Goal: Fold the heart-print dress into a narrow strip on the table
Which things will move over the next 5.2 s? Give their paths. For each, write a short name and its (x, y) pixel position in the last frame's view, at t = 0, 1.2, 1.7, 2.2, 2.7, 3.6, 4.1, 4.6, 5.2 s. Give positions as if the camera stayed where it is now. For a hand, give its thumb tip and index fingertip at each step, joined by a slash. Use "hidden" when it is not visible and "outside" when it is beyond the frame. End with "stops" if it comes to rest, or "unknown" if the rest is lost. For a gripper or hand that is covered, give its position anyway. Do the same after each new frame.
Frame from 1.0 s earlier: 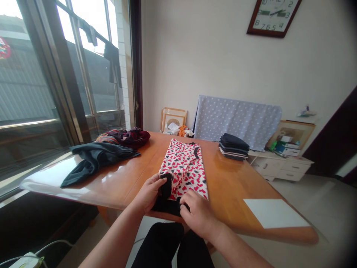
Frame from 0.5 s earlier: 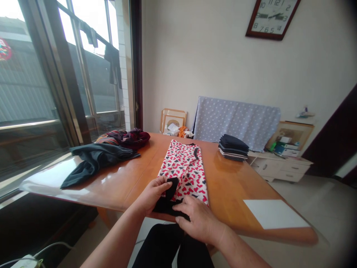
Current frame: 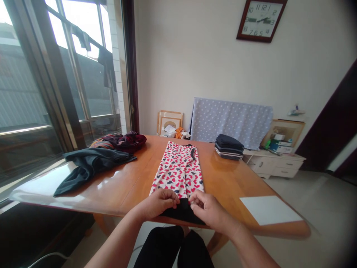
left hand: (176, 205)/(180, 206) (177, 202)/(178, 202) (183, 214)/(182, 201) (172, 181)/(172, 182) (179, 178)/(178, 180) (187, 194)/(185, 199) (180, 173)/(179, 175) (172, 171)/(174, 174) (170, 171)/(171, 174)
right hand: (195, 207)/(189, 205) (195, 204)/(186, 196) (195, 205)/(187, 195) (192, 202)/(188, 193) (190, 182)/(187, 184) (190, 183)/(189, 180) (188, 189)/(187, 189) (180, 199)/(181, 201) (178, 196)/(173, 196)

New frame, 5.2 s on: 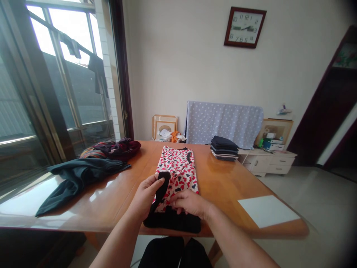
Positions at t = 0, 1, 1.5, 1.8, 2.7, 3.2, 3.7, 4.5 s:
left hand: (165, 179)/(167, 181) (179, 192)/(180, 194) (179, 199)/(176, 205) (175, 178)/(174, 184) (171, 178)/(171, 181) stops
right hand: (175, 204)/(170, 205) (190, 196)/(187, 184) (193, 195)/(191, 191) (197, 179)/(198, 184) (189, 160)/(191, 161) (188, 159)/(190, 159) (194, 157)/(195, 157) (195, 160)/(195, 159)

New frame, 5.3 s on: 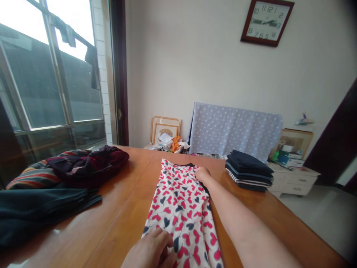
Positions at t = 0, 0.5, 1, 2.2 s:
heart-print dress with black hem: (181, 214) (180, 214) (182, 219) (181, 240)
right hand: (195, 175)/(196, 174) (195, 170)/(195, 170) (198, 173)/(199, 173) (216, 224)/(215, 225)

